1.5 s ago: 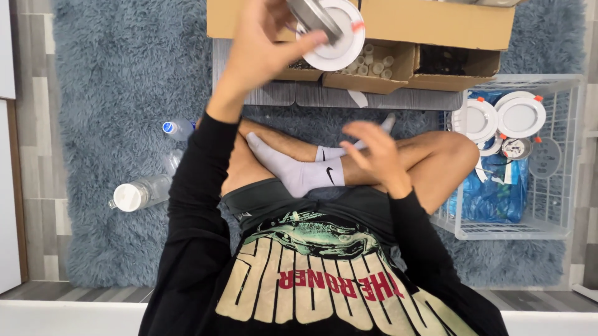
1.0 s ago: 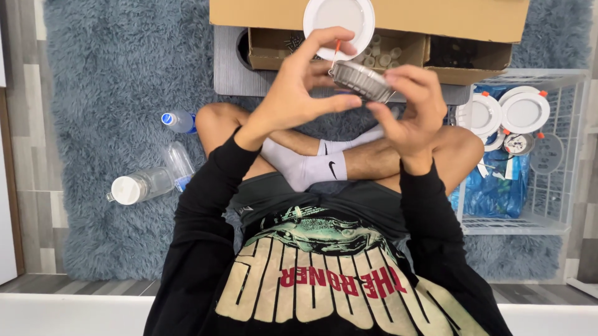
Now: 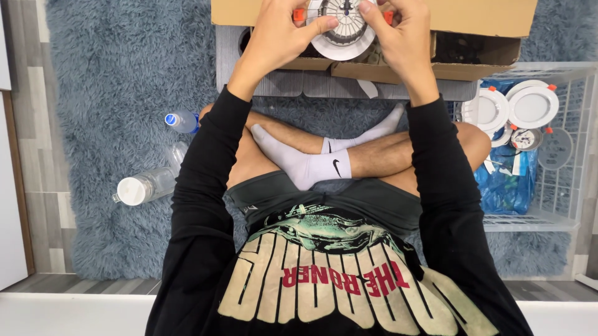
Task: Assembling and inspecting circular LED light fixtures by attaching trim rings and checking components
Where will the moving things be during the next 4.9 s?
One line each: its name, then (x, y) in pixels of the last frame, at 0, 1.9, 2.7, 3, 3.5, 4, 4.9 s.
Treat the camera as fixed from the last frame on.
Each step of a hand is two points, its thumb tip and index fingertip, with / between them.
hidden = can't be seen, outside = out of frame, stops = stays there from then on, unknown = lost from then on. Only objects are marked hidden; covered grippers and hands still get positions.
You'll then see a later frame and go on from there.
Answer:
finned metal LED housing with orange clips: (342, 18) (348, 17) (344, 114) (346, 124) (345, 133) (356, 124) (368, 132)
white circular trim ring: (341, 28) (354, 24) (370, 110) (366, 119) (363, 133) (378, 120) (407, 129)
right hand: (364, 2)/(372, 20) outside/(379, 2) (351, 164)/(359, 77) (350, 170)/(361, 81) (354, 171)/(363, 92) (366, 156)/(375, 81) (405, 169)/(387, 95)

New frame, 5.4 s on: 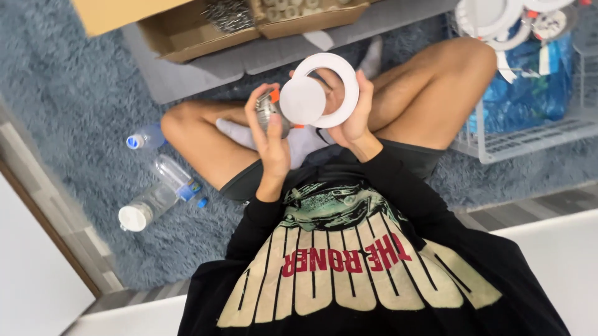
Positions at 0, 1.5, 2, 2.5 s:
finned metal LED housing with orange clips: (271, 112) (250, 137) (238, 129) (231, 121)
white circular trim ring: (324, 90) (282, 96) (288, 100) (278, 97)
frosted white diffuser disc: (303, 100) (283, 97) (290, 103) (278, 98)
left hand: (273, 114)/(260, 85) (264, 125)/(243, 110) (263, 115)/(233, 104) (258, 108)/(223, 97)
right hand: (362, 71)/(308, 62) (277, 112)/(279, 85) (282, 117)/(289, 84) (296, 101)/(306, 64)

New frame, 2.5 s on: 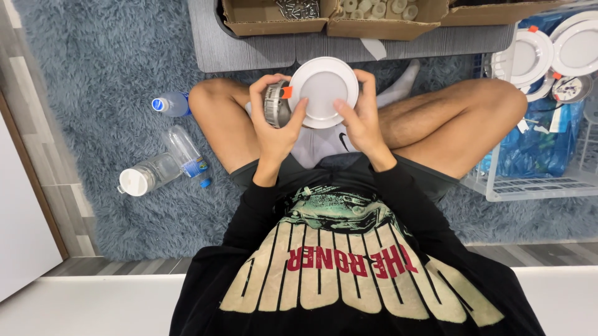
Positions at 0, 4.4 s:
finned metal LED housing with orange clips: (277, 104) outside
white circular trim ring: (323, 92) outside
left hand: (305, 97)/(276, 79) (396, 35)/outside
right hand: (337, 101)/(355, 69) outside

